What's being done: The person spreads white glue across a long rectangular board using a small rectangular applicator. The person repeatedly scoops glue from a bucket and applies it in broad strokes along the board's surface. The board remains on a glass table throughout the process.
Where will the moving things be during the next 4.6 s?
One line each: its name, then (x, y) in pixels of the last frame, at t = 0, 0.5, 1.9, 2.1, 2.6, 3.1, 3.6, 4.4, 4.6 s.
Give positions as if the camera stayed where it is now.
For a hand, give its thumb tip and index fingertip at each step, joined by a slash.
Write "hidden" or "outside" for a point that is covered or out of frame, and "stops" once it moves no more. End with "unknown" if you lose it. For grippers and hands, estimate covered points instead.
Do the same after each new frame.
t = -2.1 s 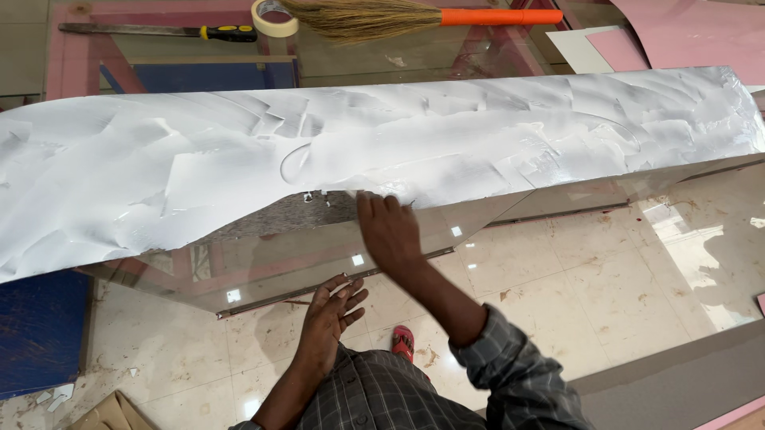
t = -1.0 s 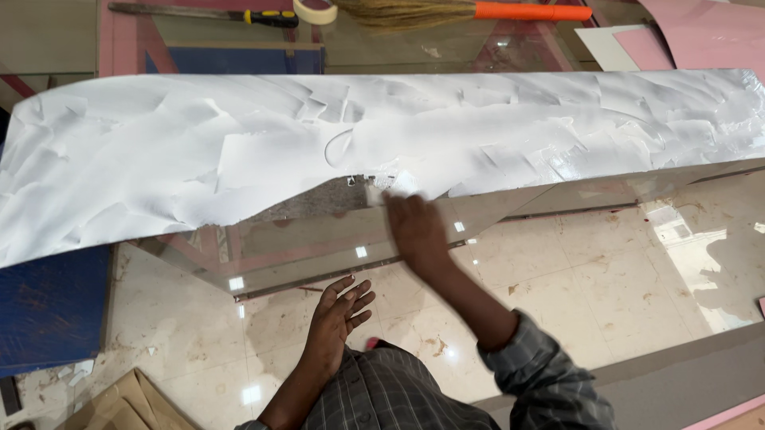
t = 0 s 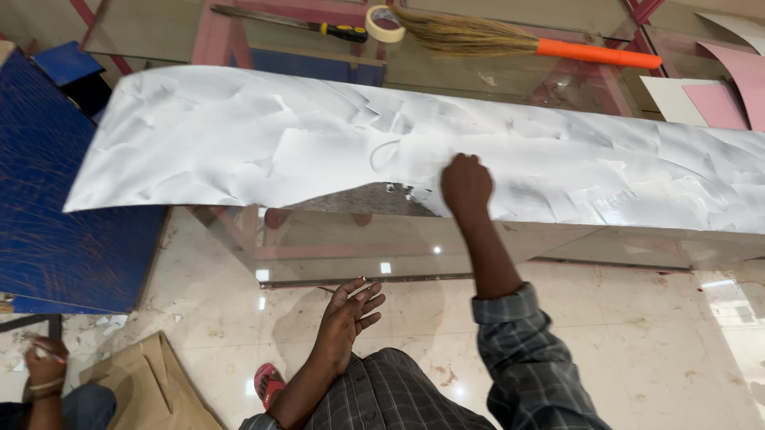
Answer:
small white glue applicator with blue label: (455, 159) (228, 140) (431, 187) (469, 224) (446, 200) (419, 173) (354, 171) (290, 195) (187, 199)
left hand: (360, 294)/(364, 281) (271, 288)/(283, 276) (369, 294)/(374, 284) (368, 291)/(375, 281) (362, 289)/(370, 279) (331, 284)/(343, 275) (288, 283)/(302, 275) (272, 282)/(286, 275) (271, 284)/(287, 281)
right hand: (455, 168)/(460, 172) (246, 152)/(244, 146) (445, 200)/(432, 191) (480, 244)/(466, 228) (448, 217)/(452, 204) (419, 175)/(428, 181) (358, 177)/(360, 162) (294, 215)/(292, 196) (210, 224)/(201, 197)

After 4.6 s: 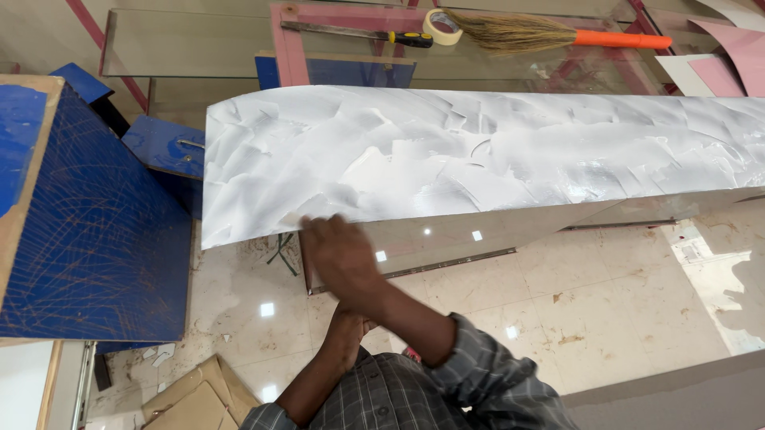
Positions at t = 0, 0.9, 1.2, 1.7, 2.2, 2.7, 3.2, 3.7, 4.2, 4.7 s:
small white glue applicator with blue label: (298, 221) (266, 245) (293, 199) (397, 137) (565, 121) (350, 162) (477, 126) (736, 134) (740, 142) (639, 128)
left hand: (373, 295)/(379, 289) (334, 293)/(344, 287) (332, 293)/(338, 281) (378, 279)/(382, 269) (459, 251)/(455, 244) (466, 263)/(460, 254) (502, 250)/(496, 244) (625, 246)/(616, 238) (659, 265)/(648, 260) (627, 266)/(618, 258)
right hand: (322, 244)/(311, 218) (288, 263)/(276, 247) (317, 207)/(301, 199) (412, 153)/(406, 151) (584, 119)/(577, 117) (364, 161)/(358, 164) (498, 134)/(485, 138) (759, 140)/(740, 138) (740, 142)/(737, 148) (653, 126)/(643, 122)

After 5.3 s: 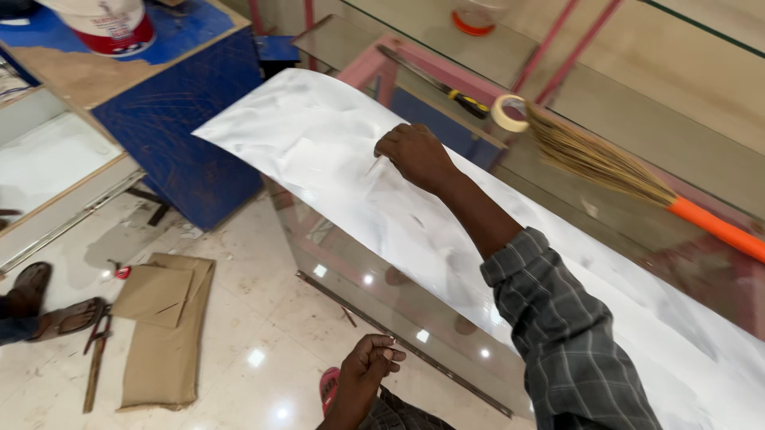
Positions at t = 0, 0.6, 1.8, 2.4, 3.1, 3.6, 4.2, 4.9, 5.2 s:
small white glue applicator with blue label: (375, 165) (527, 228) (385, 147) (289, 139) (341, 180) (547, 334) (457, 230) (632, 371) outside
left hand: (388, 349)/(394, 342) (434, 363)/(440, 355) (339, 285)/(347, 280) (319, 285)/(330, 282) (361, 334)/(369, 323) (447, 390)/(451, 386) (475, 410)/(480, 404) (517, 351)/(510, 333) (620, 425)/(610, 401)
right hand: (391, 156)/(382, 155) (549, 246)/(535, 242) (394, 146)/(399, 144) (305, 143)/(295, 138) (354, 183)/(346, 179) (563, 368)/(548, 352) (475, 230)/(463, 226) (655, 410)/(638, 397) outside

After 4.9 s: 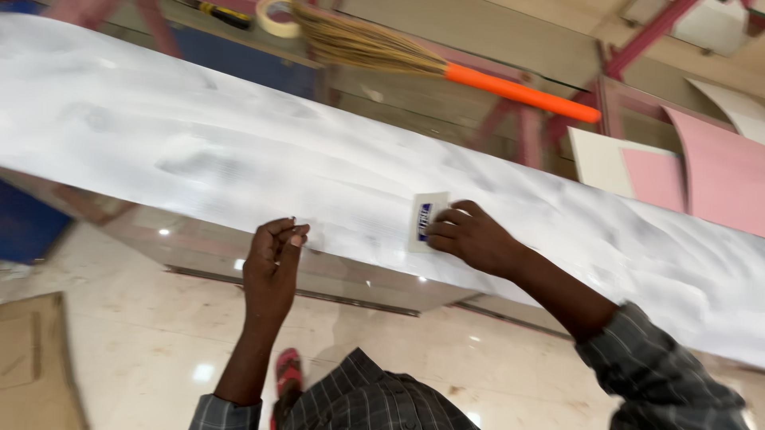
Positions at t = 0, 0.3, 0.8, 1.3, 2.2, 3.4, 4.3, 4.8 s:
small white glue applicator with blue label: (427, 222) (604, 273) (513, 238) (721, 271) (514, 223) (644, 282) outside (741, 292)
left hand: (296, 236)/(292, 223) (402, 265)/(397, 251) (478, 291)/(474, 280) (576, 310)/(569, 301) (612, 372)/(598, 360) (740, 358)/(719, 346) outside outside
right hand: (448, 247)/(436, 242) (621, 290)/(604, 282) (525, 248)/(512, 241) (740, 293)/(711, 281) (529, 221)/(516, 224) (654, 272)/(641, 275) outside (753, 282)/(742, 284)

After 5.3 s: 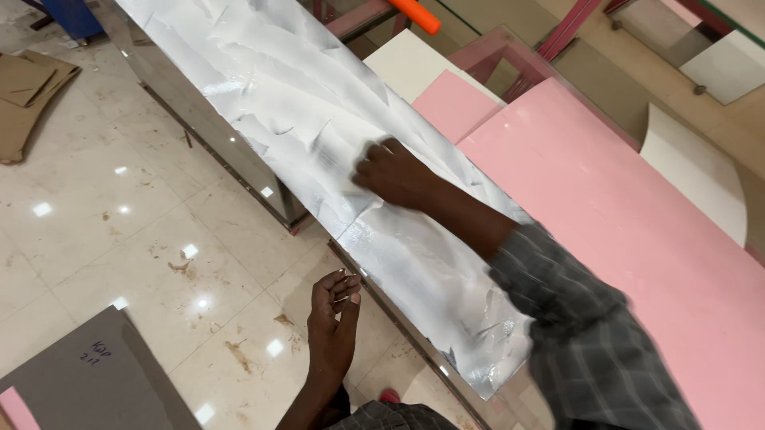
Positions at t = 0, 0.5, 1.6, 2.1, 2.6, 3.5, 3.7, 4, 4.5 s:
small white glue applicator with blue label: (356, 183) (529, 277) (446, 329) (520, 293) (449, 235) (526, 207) (444, 183) (472, 170) (443, 160)
long glue-coated board: (221, 42) (221, 42) (221, 42) (221, 42) (309, 122) (286, 108) (287, 91) (285, 86) (268, 64)
left hand: (355, 292)/(347, 273) (386, 327)/(366, 308) (360, 334)/(397, 317) (399, 362)/(440, 336) (429, 368)/(451, 332) (457, 326)/(462, 305) (458, 325)/(466, 305) (462, 319)/(471, 296) (446, 310)/(460, 290)
right hand: (370, 180)/(365, 176) (544, 299)/(516, 281) (462, 363)/(444, 344) (546, 300)/(522, 286) (466, 228)/(448, 230) (547, 204)/(535, 208) (459, 172)/(445, 177) (494, 174)/(477, 170) (465, 147)/(448, 150)

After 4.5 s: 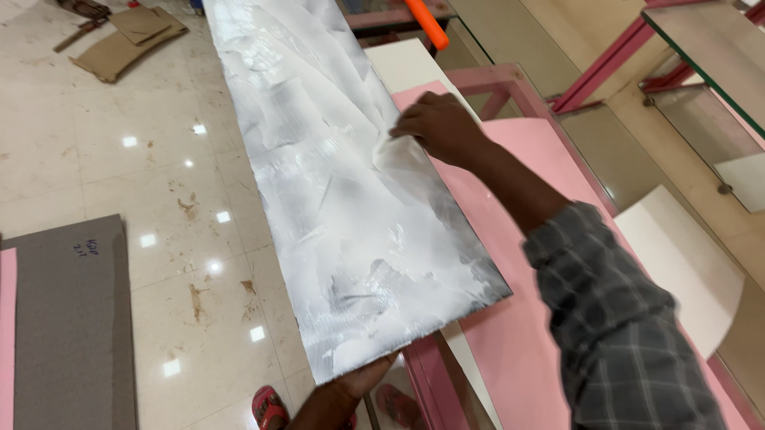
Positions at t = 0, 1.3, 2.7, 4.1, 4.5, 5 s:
small white glue applicator with blue label: (391, 143) (427, 173) (340, 152) (541, 239) (510, 251) (519, 284)
long glue-coated board: (277, 36) (272, 14) (254, 4) (294, 55) (299, 57) (303, 63)
left hand: (358, 295)/(383, 284) (354, 295)/(381, 284) (366, 283)/(396, 274) (388, 290)/(417, 280) (393, 289)/(418, 279) (399, 289)/(425, 278)
right hand: (415, 137)/(398, 135) (448, 182)/(428, 179) (367, 146)/(348, 146) (563, 257)/(545, 243) (533, 268)/(511, 258) (535, 308)/(518, 285)

